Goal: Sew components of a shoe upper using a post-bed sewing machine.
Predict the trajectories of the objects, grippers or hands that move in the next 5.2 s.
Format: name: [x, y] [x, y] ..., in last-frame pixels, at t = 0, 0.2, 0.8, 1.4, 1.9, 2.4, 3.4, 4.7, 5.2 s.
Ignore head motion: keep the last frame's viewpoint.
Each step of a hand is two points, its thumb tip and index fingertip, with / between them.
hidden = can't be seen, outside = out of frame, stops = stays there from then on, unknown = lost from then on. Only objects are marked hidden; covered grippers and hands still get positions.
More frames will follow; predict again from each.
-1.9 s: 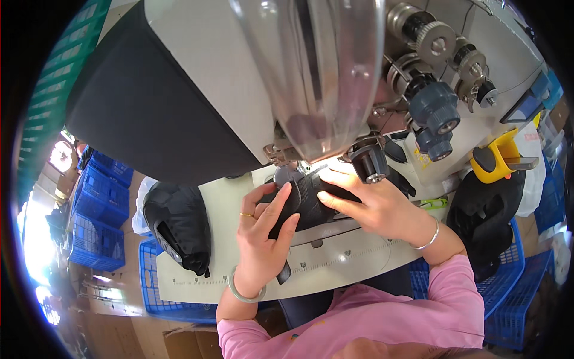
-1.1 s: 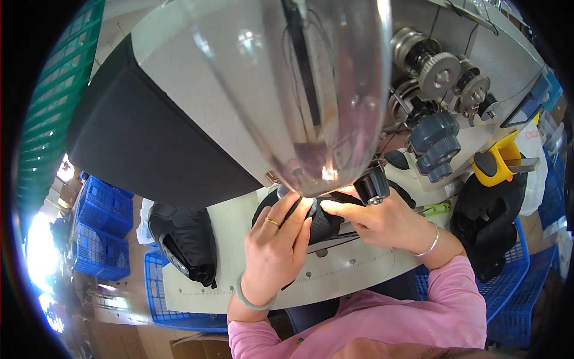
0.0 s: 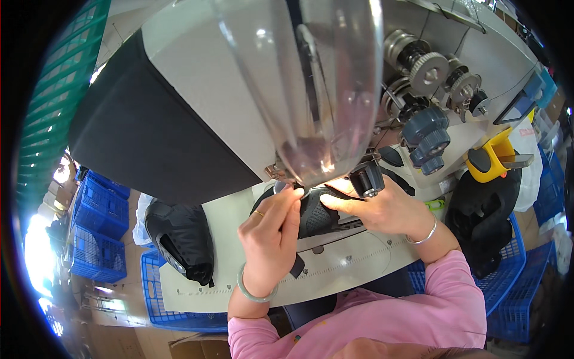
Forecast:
black shoe upper: [330, 210] [330, 210] [336, 189] [346, 185] [346, 183] [340, 195] [331, 184] [329, 181] [333, 189]
curved black toe strip: [300, 224] [300, 223] [296, 206] [293, 225] [297, 225] [309, 228] [321, 222] [331, 218] [329, 212]
left hand: [298, 210]/[297, 194] [301, 217]/[304, 201] [299, 204]/[300, 188] [295, 200]/[295, 185] [302, 205]/[299, 190] [306, 206]/[299, 187] [287, 219]/[304, 196] [299, 217]/[305, 199] [296, 209]/[304, 193]
right hand: [360, 207]/[325, 202] [350, 207]/[326, 199] [345, 199]/[325, 189] [326, 210]/[323, 186] [324, 209]/[321, 186] [329, 199]/[327, 181] [339, 188]/[336, 176] [336, 218]/[332, 207] [331, 206]/[328, 198]

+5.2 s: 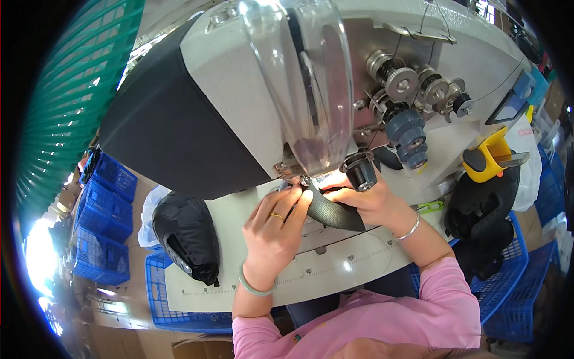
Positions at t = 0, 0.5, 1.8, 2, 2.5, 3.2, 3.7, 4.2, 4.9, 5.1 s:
black shoe upper: [334, 190] [338, 190] [344, 198] [344, 198] [343, 199] [342, 208] stops
left hand: [299, 209]/[306, 194] [302, 211]/[307, 199] [305, 215]/[312, 199] [300, 217]/[311, 198] [298, 212]/[305, 195] [301, 216]/[308, 201] [298, 216]/[310, 198] [296, 213]/[304, 197] [299, 222]/[307, 207] [300, 221]/[310, 206]
right hand: [333, 207]/[330, 198] [334, 207]/[328, 194] [334, 217]/[323, 203] [332, 222]/[322, 205] [329, 222]/[319, 205] [330, 229]/[320, 214] [325, 225]/[319, 212] [315, 226]/[315, 208] [337, 228]/[326, 214] [337, 226]/[327, 213]

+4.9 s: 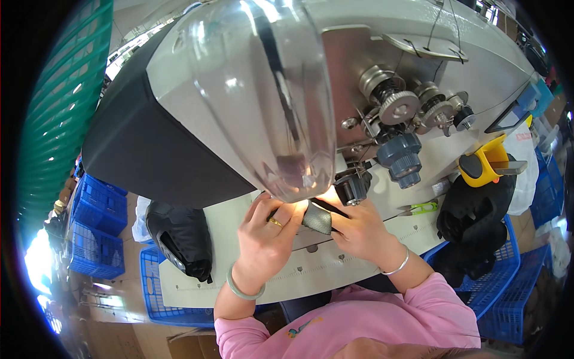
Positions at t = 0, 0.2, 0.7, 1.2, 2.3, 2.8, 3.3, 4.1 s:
black shoe upper: [332, 208] [332, 208] [331, 204] [332, 201] [332, 200] [331, 198] [328, 199] [357, 186]
curved black toe strip: [317, 218] [318, 217] [317, 211] [314, 208] [309, 212] [309, 207] [307, 208] [302, 194]
left hand: [291, 221]/[299, 208] [292, 221]/[302, 206] [291, 215]/[302, 199] [292, 214]/[299, 197] [290, 216]/[299, 202] [290, 214]/[300, 195] [289, 216]/[298, 199] [288, 212]/[292, 195]
right hand: [328, 227]/[318, 214] [329, 225]/[319, 214] [326, 220]/[317, 211] [324, 221]/[317, 209] [329, 220]/[316, 208] [327, 217]/[315, 203] [332, 215]/[314, 202] [323, 219]/[313, 204]

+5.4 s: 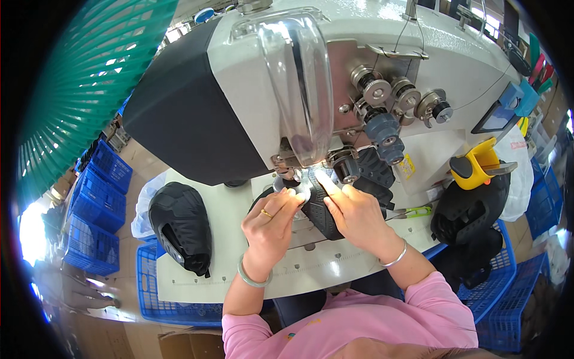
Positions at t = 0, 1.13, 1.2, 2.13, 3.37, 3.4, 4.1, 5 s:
black shoe upper: [345, 190] [353, 190] [352, 190] [332, 198] [290, 187] [290, 188] [283, 181] [307, 266]
curved black toe strip: [303, 188] [304, 183] [304, 184] [308, 186] [295, 180] [295, 181] hidden [299, 226]
left hand: [294, 206]/[299, 196] [286, 196]/[293, 187] [287, 195]/[292, 187] [293, 193]/[295, 187] [270, 170]/[275, 169] [270, 170]/[275, 169] [269, 158]/[270, 144] [285, 228]/[280, 246]
right hand: [326, 203]/[322, 177] [312, 197]/[317, 182] [312, 196]/[317, 183] [317, 173]/[311, 157] [324, 189]/[317, 175] [323, 188]/[316, 174] [328, 163]/[325, 153] [305, 231]/[300, 234]

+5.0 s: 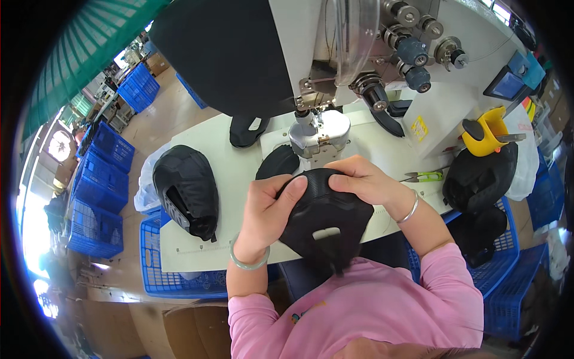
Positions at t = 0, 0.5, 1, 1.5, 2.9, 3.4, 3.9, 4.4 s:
black shoe upper: [325, 220] [335, 227] [331, 227] [330, 228] [320, 231] [191, 204] [185, 190] [194, 187]
curved black toe strip: [317, 177] [320, 180] [317, 182] [315, 186] [303, 191] [178, 154] [183, 154] [194, 143]
left hand: [304, 178]/[296, 199] [316, 188]/[324, 193] [309, 200]/[320, 191] [300, 211]/[318, 193] [306, 228]/[292, 201] [157, 196]/[152, 201] [146, 179]/[141, 171] [208, 165]/[199, 147]
right hand: [325, 181]/[317, 187] [336, 161]/[326, 186] [331, 169]/[326, 190] [328, 174]/[321, 192] [320, 183]/[314, 186] [351, 239]/[354, 220] [449, 204]/[461, 179] [480, 224]/[483, 197]

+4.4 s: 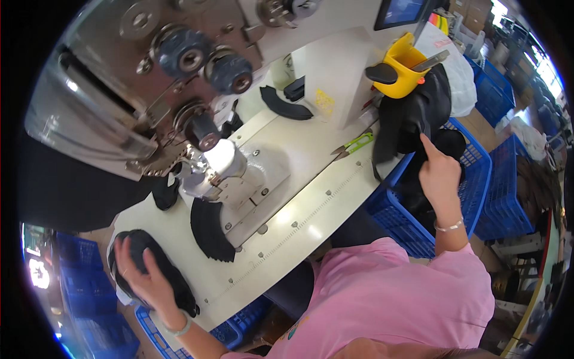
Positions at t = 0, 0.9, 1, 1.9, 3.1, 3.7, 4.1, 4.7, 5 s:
black shoe upper: [411, 126] [243, 181] [238, 184] [230, 189] [233, 187] [234, 173] [231, 163] [242, 158] [241, 158]
curved black toe strip: hidden [216, 251] [213, 240] [210, 209] [216, 235] [214, 220] [216, 215] stops
left hand: [142, 252]/[126, 240] [207, 227]/[184, 201] [213, 229]/[187, 201] [221, 210]/[212, 191] [212, 214]/[204, 191] [214, 211]/[208, 189] [211, 206]/[206, 185] [211, 204]/[207, 189] [216, 202]/[207, 187]
right hand: [432, 162]/[421, 134] [272, 183]/[244, 182] [268, 185]/[241, 183] [269, 182]/[235, 178] [267, 175]/[234, 180] [259, 170]/[231, 175] [251, 188]/[226, 176] [243, 193]/[222, 171] [241, 191]/[219, 170]

